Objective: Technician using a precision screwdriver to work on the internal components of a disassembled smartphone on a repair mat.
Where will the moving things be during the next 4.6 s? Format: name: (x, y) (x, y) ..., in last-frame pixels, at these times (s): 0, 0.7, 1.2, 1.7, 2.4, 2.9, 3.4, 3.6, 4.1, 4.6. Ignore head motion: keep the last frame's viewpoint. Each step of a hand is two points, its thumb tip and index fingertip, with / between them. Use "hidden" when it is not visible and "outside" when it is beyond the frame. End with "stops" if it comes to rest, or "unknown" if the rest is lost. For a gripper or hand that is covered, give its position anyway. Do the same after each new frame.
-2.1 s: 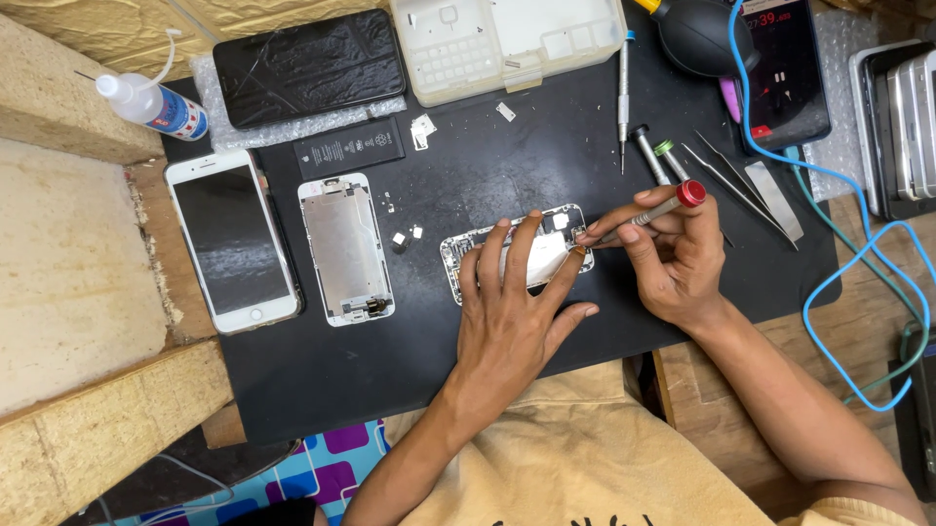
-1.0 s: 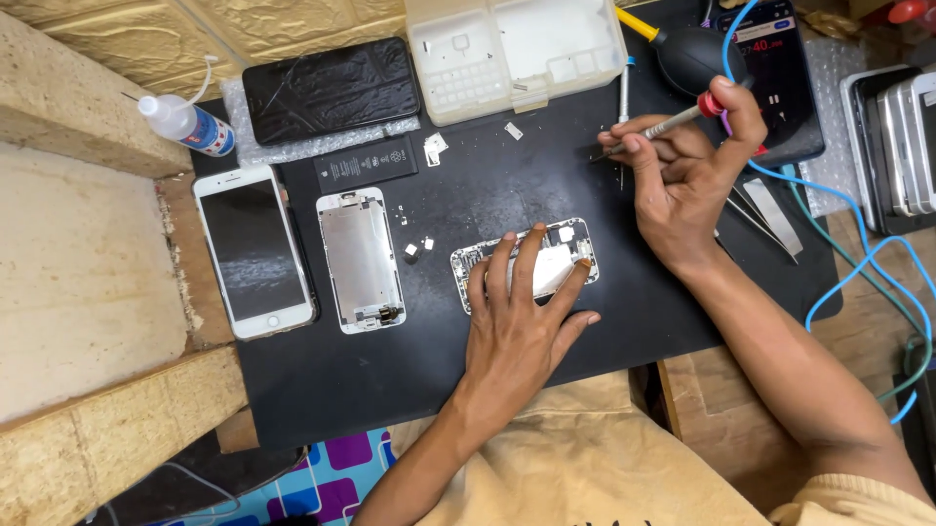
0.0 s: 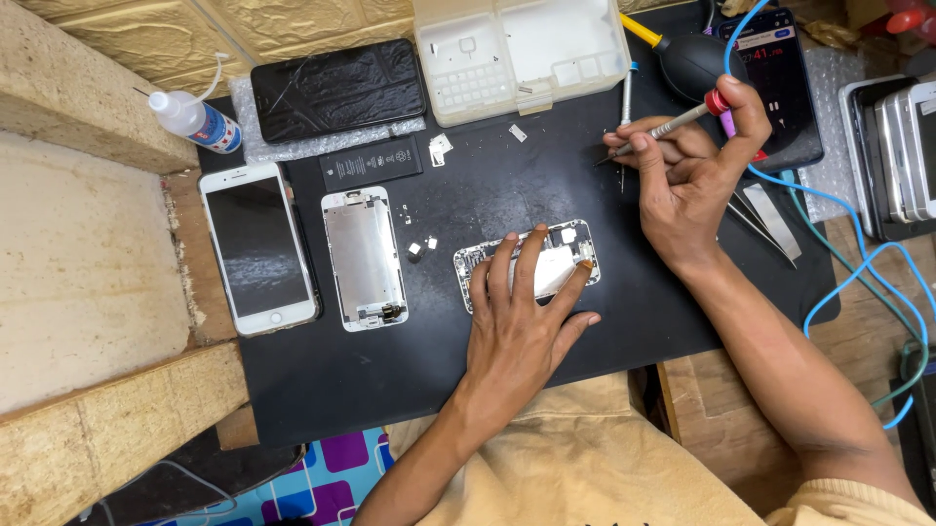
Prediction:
red-capped precision screwdriver: (673, 124) (641, 157) (653, 149) (667, 141) (649, 150) (659, 155) (650, 156) (663, 148) stops
right hand: (642, 127)/(715, 89) (614, 169)/(665, 139) (629, 154)/(687, 118) (635, 146)/(707, 104) (622, 159)/(686, 113) (637, 159)/(697, 120) (624, 162)/(683, 122) (633, 153)/(704, 108) (632, 141)/(707, 86) (632, 148)/(711, 94)

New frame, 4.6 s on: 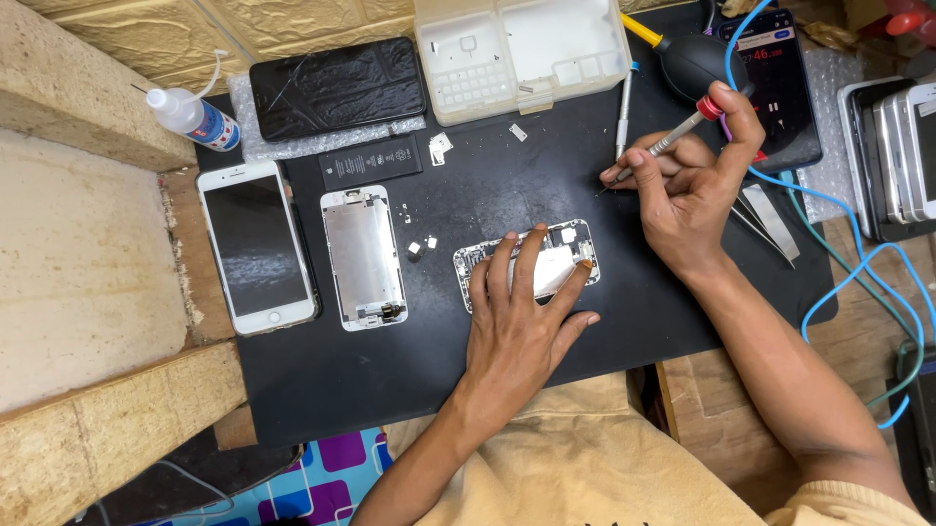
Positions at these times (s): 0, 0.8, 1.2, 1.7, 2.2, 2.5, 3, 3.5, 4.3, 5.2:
red-capped precision screwdriver: (665, 142) (673, 220) (665, 223) (654, 239) (634, 264) (633, 262) (630, 262) (625, 265) (729, 166) (661, 163)
right hand: (633, 148)/(713, 94) (640, 226)/(715, 185) (631, 230)/(703, 190) (619, 251)/(691, 216) (610, 263)/(664, 248) (602, 267)/(661, 248) (605, 266)/(658, 248) (605, 266)/(653, 253) (719, 175)/(762, 117) (656, 178)/(643, 145)

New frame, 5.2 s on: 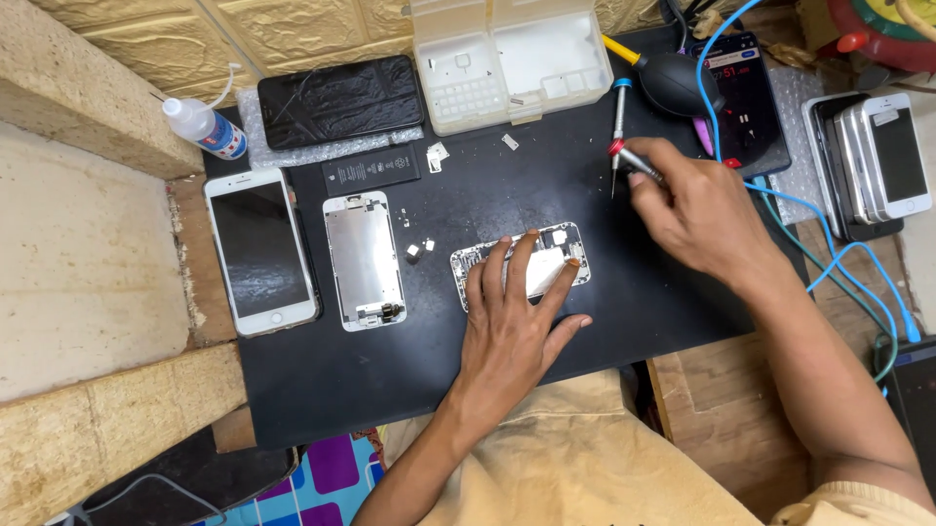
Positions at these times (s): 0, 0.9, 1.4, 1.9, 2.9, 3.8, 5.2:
red-capped precision screwdriver: (643, 167) (676, 163) (671, 157) (673, 170) (668, 159) (642, 253) (620, 273)
left hand: (590, 314)/(572, 261) (592, 311)/(569, 262) (591, 312)/(569, 260) (588, 310)/(568, 260) (531, 299)/(492, 247) (525, 294)/(485, 245) (512, 297)/(483, 246)
right hand: (639, 181)/(626, 151) (670, 158)/(692, 139) (658, 153)/(684, 137) (676, 162)/(695, 145) (654, 153)/(705, 116) (629, 257)/(685, 230) (601, 278)/(641, 253)

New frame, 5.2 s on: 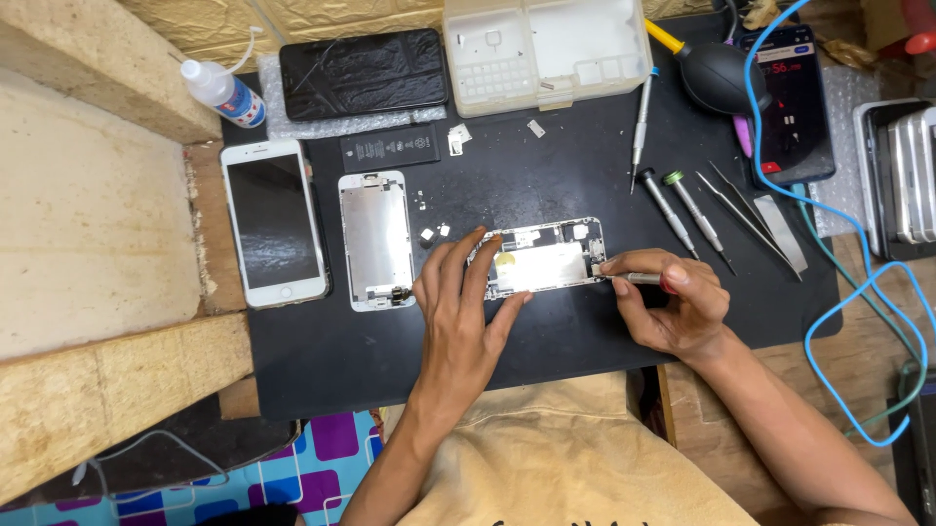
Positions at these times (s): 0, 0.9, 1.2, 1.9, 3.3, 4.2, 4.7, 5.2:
red-capped precision screwdriver: (641, 278) (632, 276) (633, 275) (704, 176) (692, 176) (697, 190) (663, 234) (661, 232)
left hand: (525, 293)/(499, 239) (512, 302)/(484, 274) stops
right hand: (619, 281)/(666, 260) (611, 277)/(655, 260) (614, 277)/(656, 255) (678, 174)/(748, 161) (667, 178)/(735, 155) (673, 189)/(747, 175) (627, 243)/(710, 192) (624, 243)/(707, 192)

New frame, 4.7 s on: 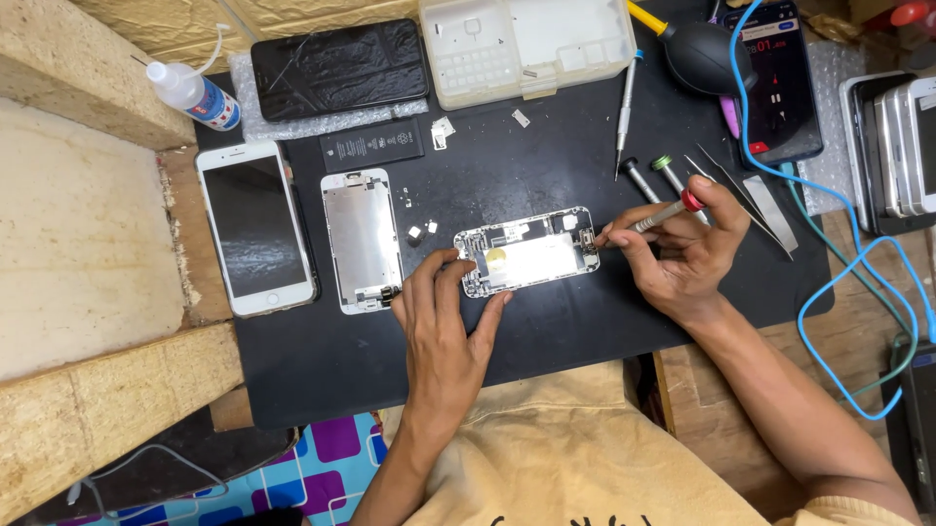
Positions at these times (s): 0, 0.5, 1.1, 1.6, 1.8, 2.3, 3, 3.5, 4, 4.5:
red-capped precision screwdriver: (654, 219) (651, 218) (691, 172) (689, 172) (689, 172) (685, 172) (678, 210) (652, 227) (648, 233) (620, 259)
right hand: (617, 231)/(699, 174) (614, 231)/(696, 174) (670, 172)/(745, 128) (667, 167)/(741, 125) (669, 168)/(743, 126) (660, 168)/(731, 126) (642, 208)/(724, 178) (619, 235)/(692, 190) (616, 242)/(683, 203) (596, 261)/(636, 250)

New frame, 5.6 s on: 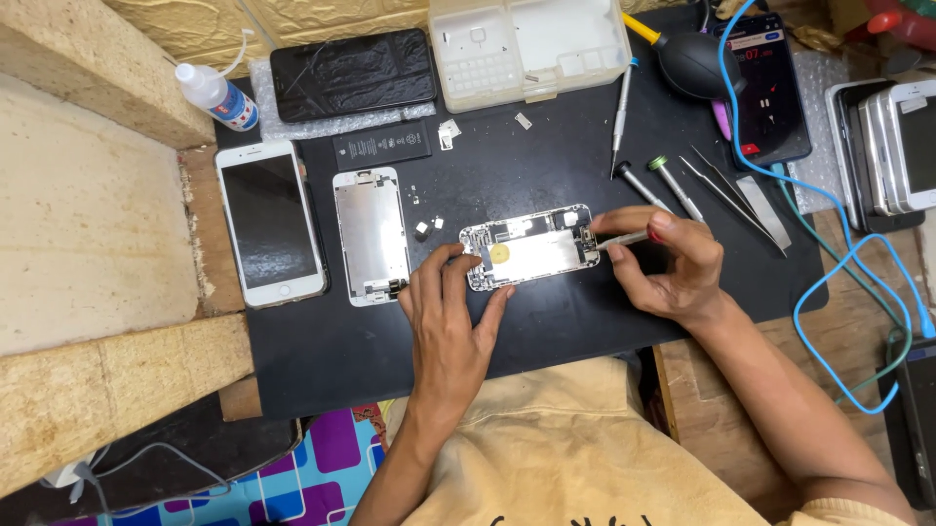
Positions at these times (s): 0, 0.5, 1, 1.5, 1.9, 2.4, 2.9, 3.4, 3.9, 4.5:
red-capped precision screwdriver: (626, 240) (631, 244) (657, 223) (646, 226) (655, 219) (649, 223) (650, 223) (652, 219) (647, 214) (660, 210)
left hand: (510, 286)/(479, 260) (513, 290)/(481, 262) (564, 294)/(539, 247) (591, 276)/(567, 212) (591, 274)/(567, 211) stops
right hand: (609, 244)/(646, 216) (608, 248)/(661, 215) (629, 234)/(699, 188) (619, 239)/(680, 195) (626, 233)/(697, 186) (622, 237)/(685, 194) (623, 236)/(689, 191) (622, 231)/(693, 184) (618, 229)/(678, 186) (628, 218)/(662, 187)

